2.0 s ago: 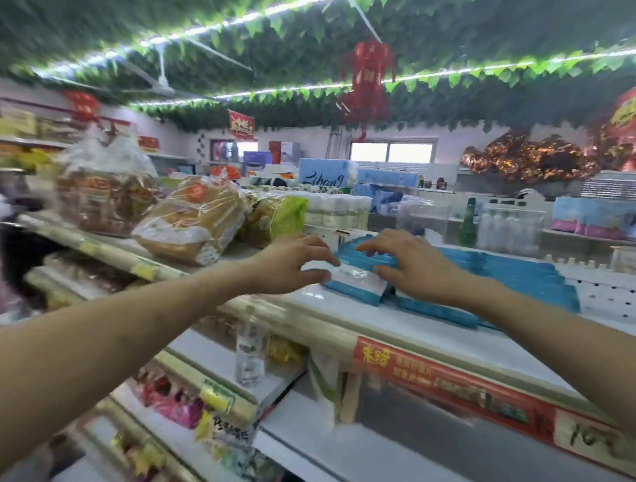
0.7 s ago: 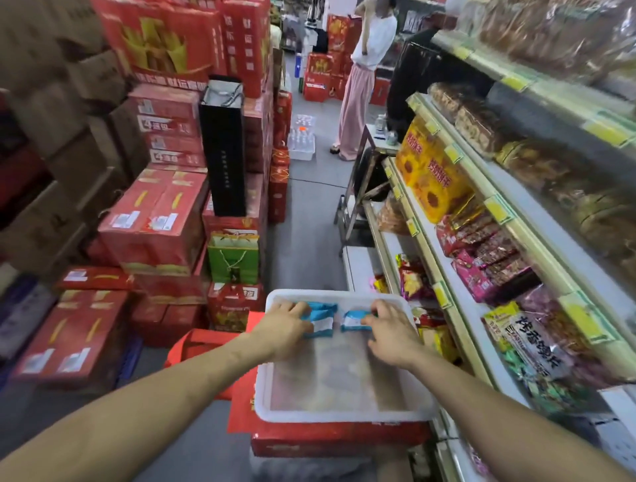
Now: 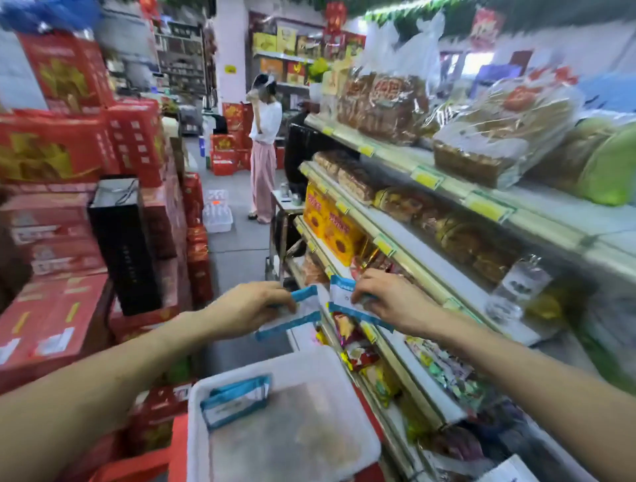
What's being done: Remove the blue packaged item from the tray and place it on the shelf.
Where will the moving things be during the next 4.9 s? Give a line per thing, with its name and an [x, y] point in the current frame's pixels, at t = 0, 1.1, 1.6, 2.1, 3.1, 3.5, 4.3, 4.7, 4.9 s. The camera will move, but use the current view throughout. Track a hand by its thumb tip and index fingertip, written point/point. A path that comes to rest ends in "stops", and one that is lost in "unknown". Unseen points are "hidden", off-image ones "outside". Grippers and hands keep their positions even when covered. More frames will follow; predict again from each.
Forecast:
blue and white wipes packet: [356, 302] outside outside outside stops
blue and white wipes packet: [290, 312] outside outside hidden hidden hidden hidden hidden hidden
blue and white wipes packet: [237, 404] [237, 404] [237, 404] [237, 404] [237, 404] [237, 404] [248, 406] [194, 378] [154, 372]
blue and white wipes packet: [235, 391] [235, 391] [235, 391] [235, 391] [235, 391] [235, 391] [240, 388] [234, 399] [233, 406]
left hand: [280, 312]/[295, 309] outside outside outside outside [313, 322]/[317, 319] [233, 417]/[235, 419] [165, 376]/[190, 384] [131, 374]/[156, 376]
right hand: [363, 305]/[356, 304] outside outside unknown

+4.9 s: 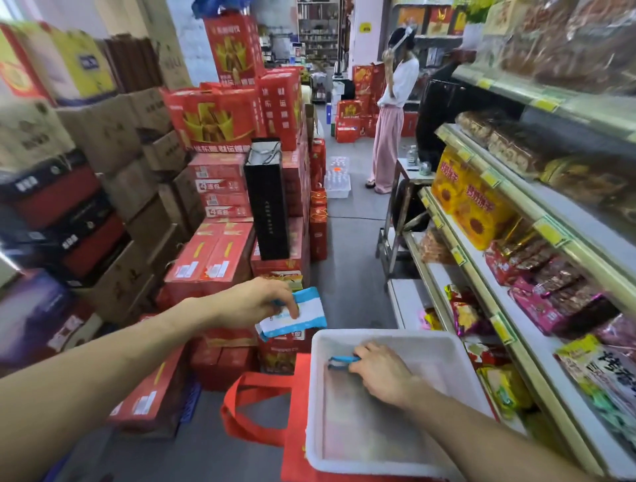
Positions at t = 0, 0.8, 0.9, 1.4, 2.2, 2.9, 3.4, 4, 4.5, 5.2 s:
blue and white wipes packet: [292, 313] outside outside outside hidden hidden hidden hidden hidden hidden
blue and white wipes packet: [346, 362] outside hidden hidden hidden hidden hidden hidden hidden hidden
left hand: [273, 310]/[292, 317] [619, 202]/outside outside unknown
right hand: [367, 372]/[353, 369] outside outside unknown

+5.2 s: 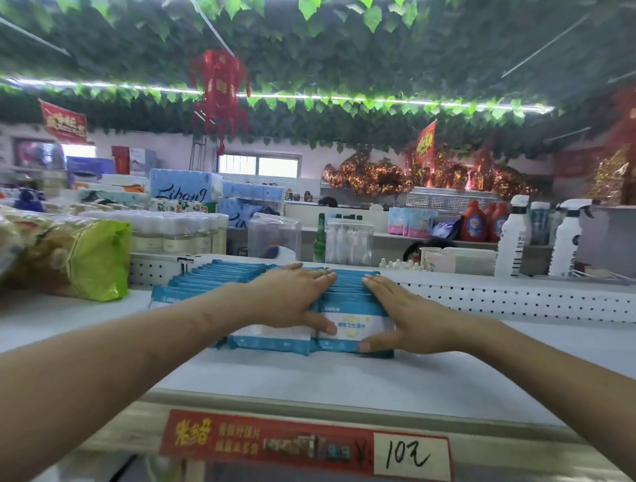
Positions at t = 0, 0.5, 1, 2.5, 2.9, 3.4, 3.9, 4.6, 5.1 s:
blue and white wipes packet: [184, 306] [180, 319] [183, 316] [191, 316] [187, 315] [188, 317] [179, 318] [246, 286] [353, 333]
left hand: [333, 321]/[333, 269] [173, 322]/[190, 264] [175, 329]/[196, 270] [189, 336]/[200, 278] [173, 330]/[184, 266] [171, 336]/[179, 284] [159, 331]/[168, 265] [140, 300]/[161, 239] [210, 307]/[224, 247]
right hand: [360, 343]/[364, 275] [213, 332]/[232, 272] [195, 334]/[225, 296] [196, 335]/[221, 287] [192, 322]/[214, 268] [192, 326]/[212, 271] [197, 326]/[177, 306] [269, 291]/[239, 285] [358, 335]/[336, 334]

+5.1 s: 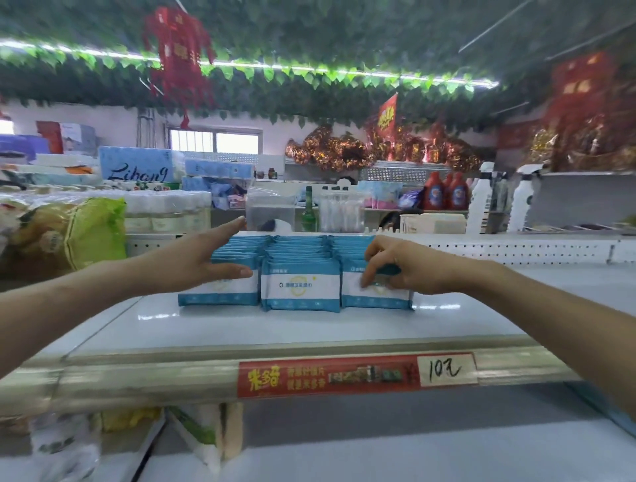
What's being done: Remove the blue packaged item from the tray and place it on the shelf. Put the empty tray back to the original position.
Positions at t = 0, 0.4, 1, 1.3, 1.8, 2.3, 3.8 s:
left hand: [249, 272]/[248, 216] [277, 283]/[275, 225] [326, 289]/[322, 244] [325, 293]/[322, 244] [323, 297]/[322, 242] [305, 282]/[298, 238] unknown
right hand: [381, 286]/[363, 287] [379, 283]/[362, 281] [368, 297]/[360, 248] [368, 297]/[359, 248] [369, 299]/[359, 246] [389, 280]/[375, 245] outside

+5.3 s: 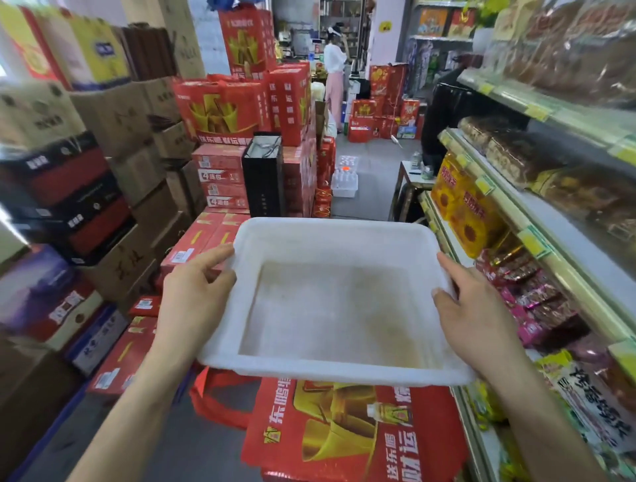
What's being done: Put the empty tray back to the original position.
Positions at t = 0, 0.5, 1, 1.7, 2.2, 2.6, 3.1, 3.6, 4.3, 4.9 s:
white plastic tray: [336, 301] [145, 361] outside hidden hidden hidden hidden hidden hidden hidden
left hand: [221, 273]/[230, 244] outside unknown
right hand: [437, 284]/[440, 246] [247, 273]/[225, 238] outside unknown

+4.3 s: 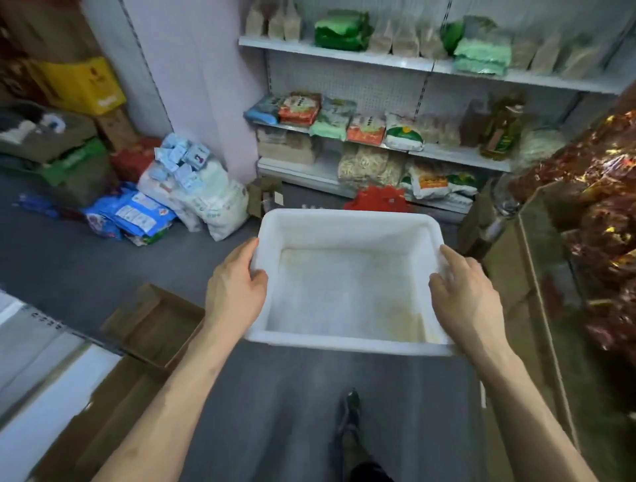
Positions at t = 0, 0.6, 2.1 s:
white plastic tray: [348, 281] [319, 180] [308, 227]
left hand: [255, 274]/[255, 238] [271, 185]/[270, 165] [285, 222]/[290, 216]
right hand: [440, 277]/[445, 246] [364, 176]/[366, 163] [333, 237]/[334, 230]

